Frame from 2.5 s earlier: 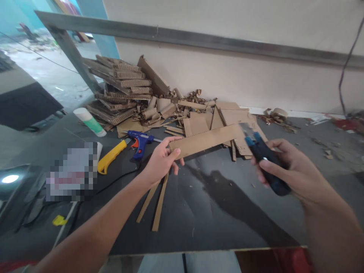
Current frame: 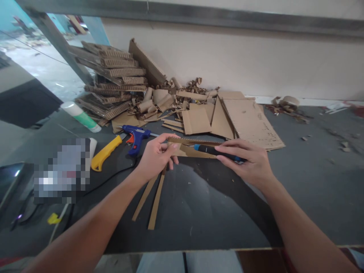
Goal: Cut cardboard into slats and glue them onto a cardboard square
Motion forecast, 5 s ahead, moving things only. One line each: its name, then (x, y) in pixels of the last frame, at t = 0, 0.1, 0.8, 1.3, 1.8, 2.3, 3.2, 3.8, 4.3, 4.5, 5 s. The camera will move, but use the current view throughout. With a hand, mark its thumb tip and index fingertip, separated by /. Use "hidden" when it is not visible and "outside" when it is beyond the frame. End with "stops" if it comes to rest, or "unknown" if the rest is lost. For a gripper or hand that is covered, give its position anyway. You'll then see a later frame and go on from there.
black and blue utility knife: (217, 152) (219, 152) (226, 151) (217, 154) (210, 155) (213, 154) (214, 156) (212, 155) (218, 153) (222, 152) (230, 149)
left hand: (182, 144)/(180, 139) (181, 144)/(180, 139) (177, 143)/(175, 137) (181, 144)/(180, 135) (187, 151)/(187, 137) (185, 149)/(186, 139) (186, 149)/(185, 139) (185, 151)/(187, 142) (183, 147)/(182, 137) (182, 146)/(182, 137) (179, 144)/(178, 136)
right hand: (221, 155)/(214, 150) (222, 154)/(216, 149) (228, 153)/(223, 147) (221, 156)/(216, 149) (214, 160)/(209, 152) (217, 157)/(211, 151) (218, 160)/(213, 153) (216, 159)/(210, 153) (222, 156)/(216, 151) (225, 155)/(219, 150) (230, 151)/(227, 145)

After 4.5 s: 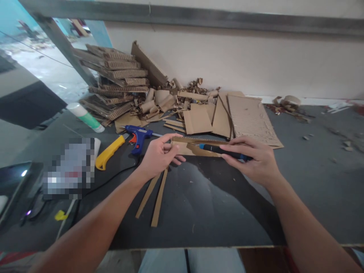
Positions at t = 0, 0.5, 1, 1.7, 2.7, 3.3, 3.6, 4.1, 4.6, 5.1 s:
black and blue utility knife: (223, 151) (231, 148) (213, 153) (224, 152) (219, 153) (217, 155) (226, 151) (245, 144) (241, 130) (240, 133)
wide cardboard strip: (202, 147) (202, 146) (202, 152) (202, 149) (204, 153) (204, 154) (202, 150) (192, 139) (198, 142) (201, 144)
left hand: (184, 145)/(183, 137) (181, 143)/(180, 135) (189, 150)/(190, 142) (184, 146)/(184, 138) (190, 150)/(188, 141) (191, 150)/(191, 143) (186, 146)/(185, 138) (170, 135)/(169, 128) stops
right hand: (226, 154)/(220, 149) (231, 150)/(228, 144) (218, 159)/(213, 152) (226, 155)/(221, 149) (224, 156)/(219, 150) (222, 158)/(215, 154) (229, 155)/(224, 148) (244, 147)/(242, 142) (238, 139)/(243, 130) (236, 143)/(239, 133)

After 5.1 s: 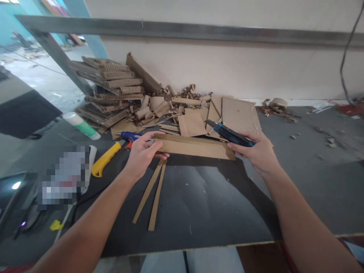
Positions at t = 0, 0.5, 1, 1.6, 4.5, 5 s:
black and blue utility knife: (231, 135) (224, 140) (224, 143) (211, 158) hidden (202, 144)
wide cardboard strip: (195, 147) (195, 154) (193, 153) (188, 160) (182, 150) (184, 150)
left hand: (166, 141)/(165, 136) (177, 158)/(182, 139) (176, 160)/(178, 143) (167, 159)/(178, 148) (160, 153)/(167, 143) (162, 153)/(167, 145)
right hand: (227, 145)/(230, 135) (222, 150)/(224, 140) (223, 147)/(223, 140) (214, 160)/(208, 154) unknown

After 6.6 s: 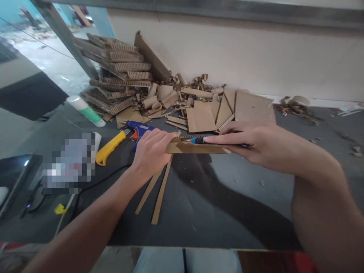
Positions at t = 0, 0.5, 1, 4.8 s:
black and blue utility knife: (217, 142) (241, 141) (268, 141) (239, 120)
wide cardboard strip: (193, 146) (195, 146) (192, 146) (200, 159)
left hand: (168, 144)/(176, 139) (169, 144)/(177, 139) (169, 145)/(175, 139) (189, 174)/(188, 141)

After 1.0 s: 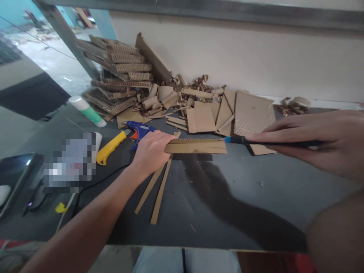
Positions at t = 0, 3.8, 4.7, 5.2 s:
black and blue utility knife: (267, 142) (238, 121) (210, 123) (198, 129)
wide cardboard strip: (192, 146) (199, 159) (204, 161) (196, 199)
narrow cardboard slat: hidden (205, 150) (211, 153) (208, 194)
left hand: (169, 146)/(175, 140) (188, 174)/(188, 141) (173, 131)/(162, 124) (191, 148)/(187, 143)
right hand: (273, 142)/(249, 136) (240, 131)/(231, 119) (203, 143)/(207, 141) (190, 152)/(196, 145)

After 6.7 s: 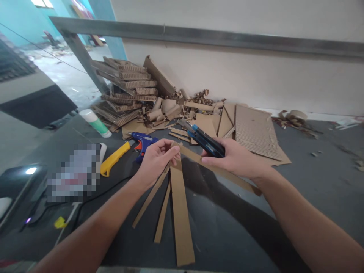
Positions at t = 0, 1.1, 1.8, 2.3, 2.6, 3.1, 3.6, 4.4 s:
black and blue utility knife: (206, 142) (206, 144) (235, 150) (223, 157) (219, 157) (241, 138) (219, 140) (212, 144)
narrow cardboard slat: (219, 169) (209, 163) (207, 152) (208, 154) (208, 152) (211, 153) (199, 150) (195, 136)
left hand: (183, 147)/(178, 149) (193, 160)/(187, 158) (189, 154)/(189, 149) (190, 153)/(189, 150) (190, 152)/(189, 149) (190, 153)/(187, 150) (184, 145)/(179, 144) (206, 169)/(199, 172)
right hand: (203, 160)/(204, 156) (205, 161)/(208, 156) (238, 156)/(219, 143) (228, 160)/(207, 152) (225, 158)/(204, 151) (242, 142)/(232, 136) (218, 152)/(220, 152) (197, 149)/(201, 149)

